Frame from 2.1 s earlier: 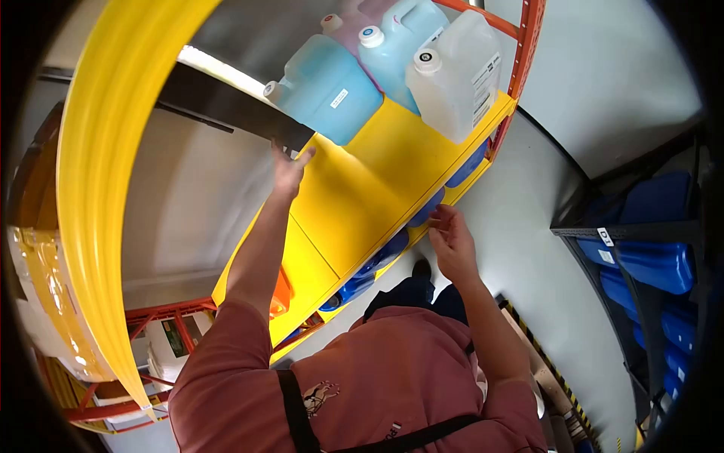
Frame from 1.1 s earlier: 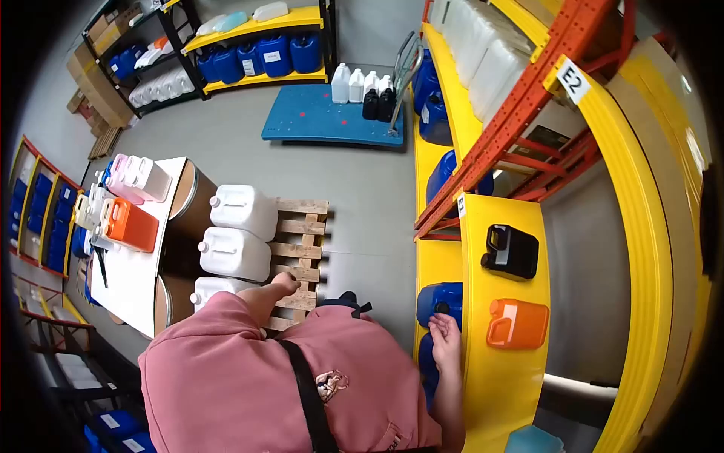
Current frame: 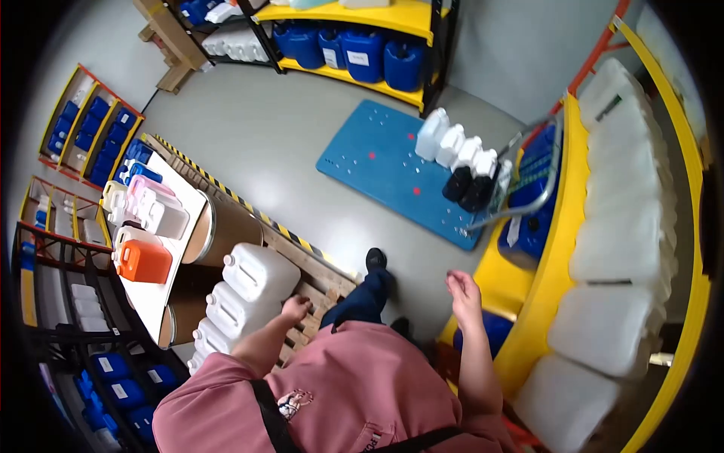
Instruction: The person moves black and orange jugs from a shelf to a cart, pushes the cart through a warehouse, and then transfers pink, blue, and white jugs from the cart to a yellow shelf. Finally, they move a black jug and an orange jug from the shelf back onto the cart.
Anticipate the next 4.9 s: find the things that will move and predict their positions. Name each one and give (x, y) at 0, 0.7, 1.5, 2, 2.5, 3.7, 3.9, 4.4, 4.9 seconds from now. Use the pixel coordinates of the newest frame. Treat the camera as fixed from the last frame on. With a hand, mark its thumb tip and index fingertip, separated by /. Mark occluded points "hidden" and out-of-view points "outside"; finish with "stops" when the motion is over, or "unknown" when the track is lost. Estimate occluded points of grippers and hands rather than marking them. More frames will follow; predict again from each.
large translucent white jug with blue-marked cap: (432, 135) (432, 135) (429, 120) (409, 69) (372, 66) (402, 418) (393, 451) outside outside
left hand: (311, 304)/(307, 301) (316, 152)/(313, 155) (322, 150)/(315, 154) (360, 89)/(359, 99) (359, 59)/(367, 80) (463, 387)/(434, 394) (455, 432)/(430, 428) outside outside
right hand: (451, 276)/(448, 274) (438, 134)/(440, 140) (432, 120)/(434, 124) (430, 76)/(432, 67) (391, 66)/(400, 44) (362, 452)/outside outside outside outside

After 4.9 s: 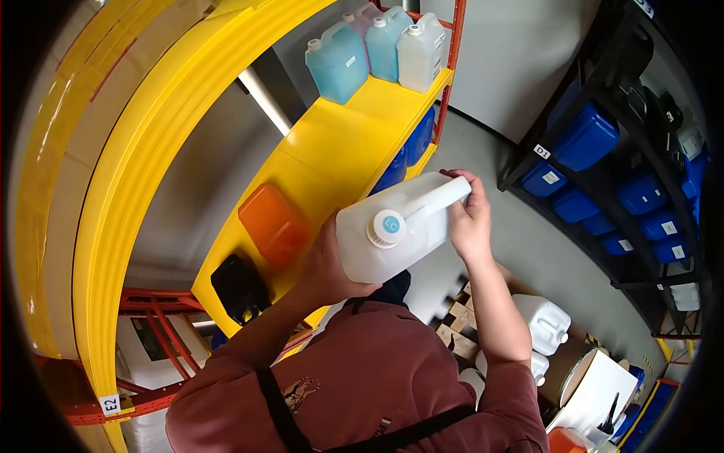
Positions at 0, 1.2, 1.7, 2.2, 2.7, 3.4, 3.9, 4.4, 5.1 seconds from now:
large translucent white jug with blue-marked cap: (398, 228) (354, 93) (355, 83) (359, 76) stops
left hand: (374, 285)/(344, 211) (377, 100)/(345, 84) (370, 85)/(342, 68) (374, 131)/(351, 124) (362, 278)/(355, 284) (364, 417)/(368, 416) (383, 436)/(391, 432) outside outside
right hand: (450, 194)/(450, 173) (383, 52)/(368, 35) (374, 39)/(364, 29) (381, 44)/(365, 32) (362, 190)/(332, 181) (271, 406)/(252, 412) outside outside outside

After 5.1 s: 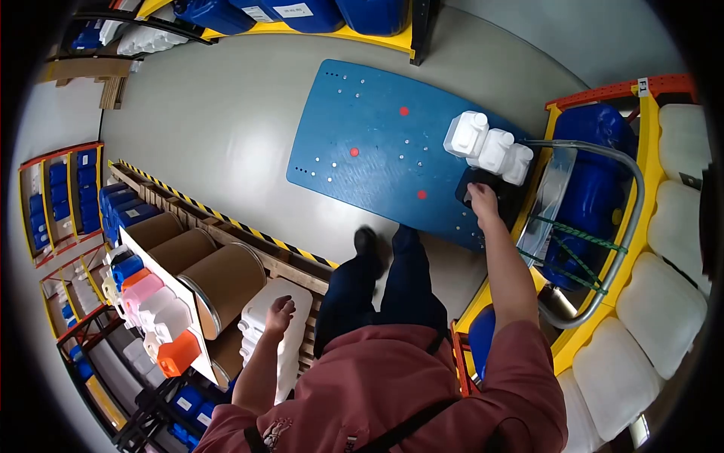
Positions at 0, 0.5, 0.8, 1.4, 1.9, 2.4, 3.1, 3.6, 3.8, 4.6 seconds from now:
small white jug: (466, 135) (464, 135) (453, 135) (415, 236) (421, 335) (416, 451) outside outside outside outside
left hand: (291, 303)/(290, 299) (292, 258)/(292, 253) (297, 236)/(297, 231) (376, 161)/(409, 179) (419, 315)/(438, 294) (410, 449)/(429, 451) outside outside outside outside
right hand: (469, 183)/(471, 186) (465, 142)/(469, 147) (466, 144)/(473, 145) (496, 318)/(515, 299) (431, 430)/(467, 440) outside outside outside outside outside

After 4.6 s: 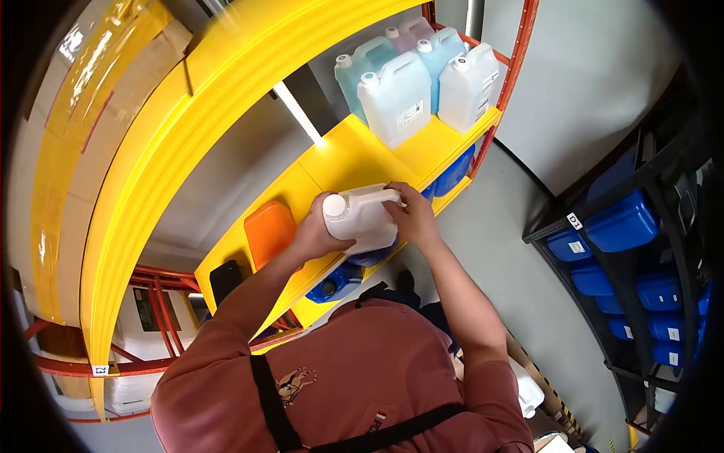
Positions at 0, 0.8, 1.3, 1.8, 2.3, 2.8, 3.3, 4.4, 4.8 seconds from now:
small white jug: (362, 219) (329, 120) stops
orange jug: (270, 233) (270, 233) (270, 233) (270, 233) (270, 243) (269, 255) (274, 251) (253, 267) (250, 287)
black jug: (227, 281) (227, 281) (227, 281) (227, 281) (227, 281) (227, 281) (224, 291) (237, 305) (237, 313)
left hand: (353, 243)/(334, 195) (330, 127)/(303, 108) (328, 123)/(305, 107) (353, 265)/(348, 260) (310, 374)/(308, 369) (238, 341)/(248, 335) (213, 309)/(211, 305) (236, 310)/(228, 314) (238, 311)/(247, 317)
right hand: (387, 204)/(389, 188) (423, 214)/(424, 195) (430, 229)/(430, 211) (388, 234)/(378, 224) (293, 282)/(281, 270) (248, 252)/(244, 242) (256, 242)/(258, 235) (246, 267)/(250, 255) (250, 289)/(252, 279)

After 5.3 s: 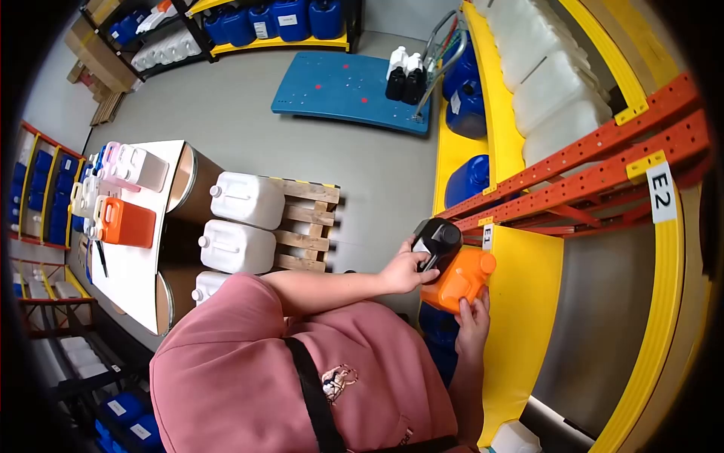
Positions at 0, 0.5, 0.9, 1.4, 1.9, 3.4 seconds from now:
orange jug: (460, 280) (394, 148) (377, 63) (350, 43) (337, 55) (347, 51)
black jug: (436, 246) (357, 141) (346, 63) (328, 45) (321, 52) (336, 45)
left hand: (434, 277)/(429, 269) (366, 154)/(358, 156) (356, 69)/(352, 76) (333, 51)/(330, 55) (323, 59)/(320, 61) (362, 66)/(361, 71)
right hand: (464, 303)/(464, 298) (396, 160)/(397, 163) (381, 70)/(381, 74) (352, 50)/(353, 51) (337, 61)/(340, 64) (390, 81)/(393, 87)

